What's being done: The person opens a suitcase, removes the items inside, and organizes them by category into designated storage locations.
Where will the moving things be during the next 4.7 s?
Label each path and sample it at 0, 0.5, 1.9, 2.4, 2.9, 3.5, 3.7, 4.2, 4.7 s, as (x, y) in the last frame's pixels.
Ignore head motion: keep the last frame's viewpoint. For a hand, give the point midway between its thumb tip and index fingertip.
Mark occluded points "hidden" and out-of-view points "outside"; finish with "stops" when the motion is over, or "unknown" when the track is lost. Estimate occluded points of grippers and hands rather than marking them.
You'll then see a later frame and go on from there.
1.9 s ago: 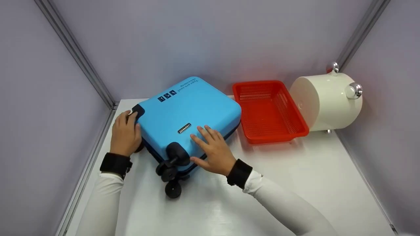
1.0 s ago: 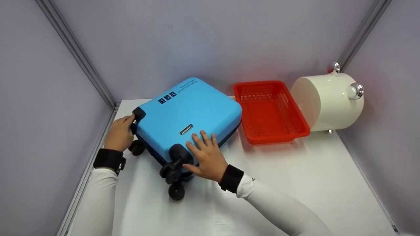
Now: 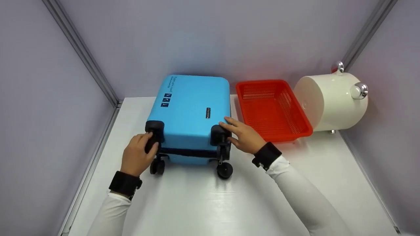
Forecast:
left hand: (156, 137) (170, 143) (172, 132) (172, 131) unknown
right hand: (224, 130) (234, 123) (233, 155) (235, 157) (234, 159) (215, 161) (203, 160) (194, 164) (207, 150)

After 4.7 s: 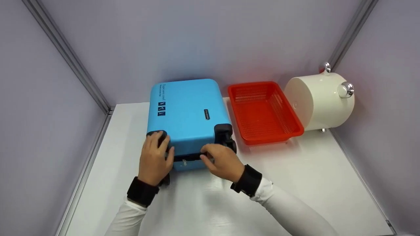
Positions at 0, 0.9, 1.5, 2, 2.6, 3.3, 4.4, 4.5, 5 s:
left hand: (173, 141) (188, 167) (181, 169) (165, 172) (158, 172) (145, 151) (160, 138) (165, 141) (176, 146)
right hand: (202, 154) (214, 134) (218, 132) (219, 133) (218, 134) (218, 134) (224, 143) (224, 143) (223, 135)

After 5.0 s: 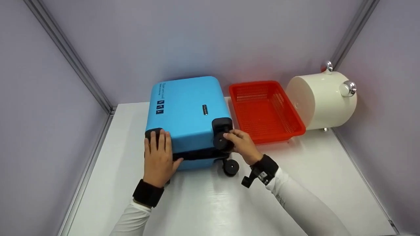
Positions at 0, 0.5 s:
right hand: (224, 134) (210, 131)

